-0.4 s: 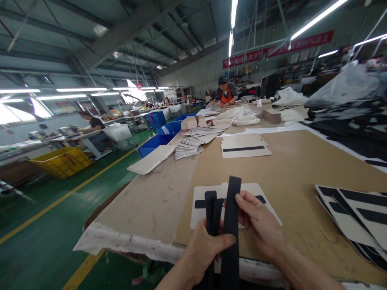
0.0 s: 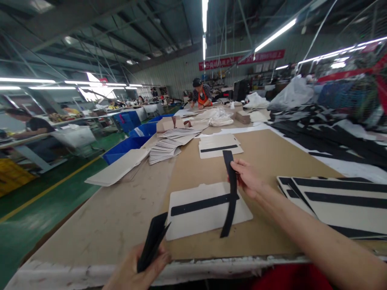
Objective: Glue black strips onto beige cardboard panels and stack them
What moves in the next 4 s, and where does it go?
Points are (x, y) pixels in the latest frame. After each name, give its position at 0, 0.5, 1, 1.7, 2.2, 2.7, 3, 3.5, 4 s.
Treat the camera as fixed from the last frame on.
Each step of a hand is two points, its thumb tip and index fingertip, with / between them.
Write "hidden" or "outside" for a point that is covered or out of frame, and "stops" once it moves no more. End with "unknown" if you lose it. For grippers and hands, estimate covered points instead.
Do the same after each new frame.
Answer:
bunch of black strips: (151, 246) (151, 226) (150, 244) (146, 247) (148, 247) (141, 246) (143, 245) (143, 245) (151, 238)
black strip: (233, 193) (247, 186) (227, 203) (213, 210) (207, 204) (209, 205) (207, 203) (208, 202) (203, 204)
left hand: (171, 250)/(165, 259) (179, 215)/(187, 206) (179, 238)/(189, 218) (177, 246)/(183, 224) (177, 245)/(183, 224) (171, 243)/(183, 222) (171, 241)/(182, 221) (171, 240)/(182, 220) (180, 228)/(185, 206)
right hand: (229, 161)/(234, 166) (215, 174)/(220, 178) (197, 197)/(200, 200) (186, 205)/(187, 205) (192, 206)/(192, 202) (234, 200)/(237, 199) (234, 195)/(238, 195) (234, 195)/(238, 194) (235, 208)/(221, 199)

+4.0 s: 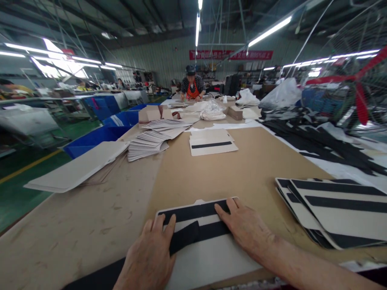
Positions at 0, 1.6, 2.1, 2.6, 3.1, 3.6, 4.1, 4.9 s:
bunch of black strips: (124, 270) hidden hidden hidden (165, 156) (164, 155) (168, 152) (138, 186)
beige cardboard panel with black back: (204, 240) outside outside (369, 198) stops
stack of beige cardboard panels: (212, 139) (212, 139) (212, 139) (212, 139) (212, 139) (211, 141) (211, 143) (208, 168)
beige cardboard panel: (213, 146) (213, 146) (213, 146) (213, 146) (213, 146) (212, 147) (212, 148) (210, 178)
right hand: (234, 217)/(216, 205) outside (316, 185)/(306, 183) (259, 166)/(257, 158) (229, 135)/(231, 136) unknown

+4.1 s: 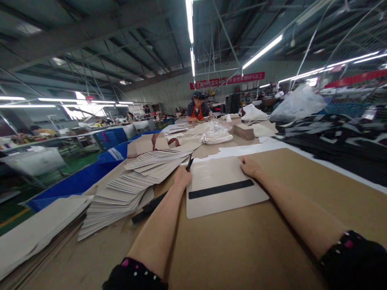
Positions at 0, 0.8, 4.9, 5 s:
bunch of black strips: (156, 205) outside hidden hidden
stack of beige cardboard panels: (221, 182) (223, 258) hidden hidden
beige cardboard panel: (224, 193) outside hidden hidden
left hand: (193, 169)/(188, 169) (169, 221)/(165, 222) unknown
right hand: (242, 166)/(240, 164) (255, 208)/(252, 210) unknown

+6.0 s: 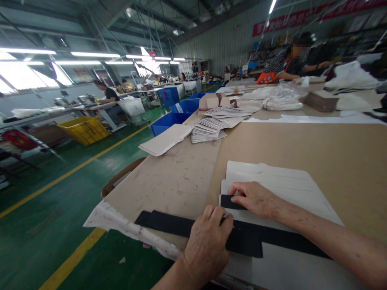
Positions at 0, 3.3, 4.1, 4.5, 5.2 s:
bunch of black strips: (190, 228) (226, 230) (187, 223) stops
black strip: (275, 217) (263, 206) (266, 208) stops
left hand: (223, 240)/(234, 220) (212, 230)/(233, 204) (218, 226)/(231, 204) (217, 222)/(227, 207) (218, 221)/(228, 206)
right hand: (233, 200)/(231, 201) (327, 220)/(307, 214) (368, 248)/(315, 218) (376, 285)/(356, 245) (383, 258)/(335, 231)

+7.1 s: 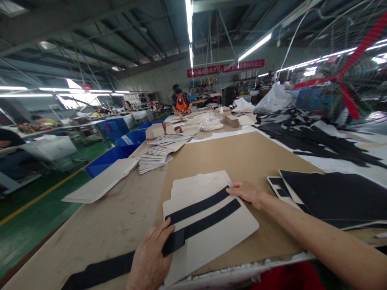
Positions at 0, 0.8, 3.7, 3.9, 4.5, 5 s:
bunch of black strips: (127, 263) (127, 262) (166, 244) (123, 266) (115, 284) (164, 273)
beige cardboard panel: (209, 226) (210, 227) hidden (311, 215) stops
black strip: (200, 206) (201, 206) hidden (303, 191) stops
beige cardboard panel: hidden hidden (206, 212) (206, 212) (206, 223) (220, 250)
left hand: (163, 247)/(174, 229) (163, 248)/(174, 229) (166, 245)/(173, 230) (160, 247)/(170, 228) (161, 258)/(169, 236) (189, 272)/(186, 280)
right hand: (225, 190)/(231, 195) (230, 196)/(230, 185) unknown

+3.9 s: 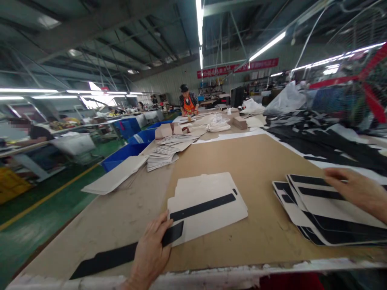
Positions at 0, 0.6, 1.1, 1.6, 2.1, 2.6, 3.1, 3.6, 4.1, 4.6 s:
bunch of black strips: (128, 253) (121, 268) (163, 262) (188, 273) (186, 281) (191, 277) (193, 277) (189, 257) (179, 287) outside
beige cardboard panel: (207, 211) (206, 221) (216, 244) stops
black strip: hidden hidden hidden hidden hidden hidden hidden (202, 283) (239, 254) (224, 276)
left hand: (162, 240)/(172, 223) (162, 250)/(171, 231) (185, 264)/(182, 271) (210, 289)/(215, 264) (202, 253)/(208, 248) (204, 250)/(204, 246) (201, 251)/(203, 248) (191, 242)/(199, 243) (186, 265)/(190, 250) (179, 252)/outside
right hand: (325, 177)/(322, 178) (241, 225)/(238, 216) (240, 258)/(238, 266) (203, 260)/(193, 244) (220, 224)/(223, 230) (208, 225)/(205, 236) (211, 221)/(209, 210) (207, 241)/(208, 252) (211, 214)/(216, 223) (194, 244)/(200, 251)

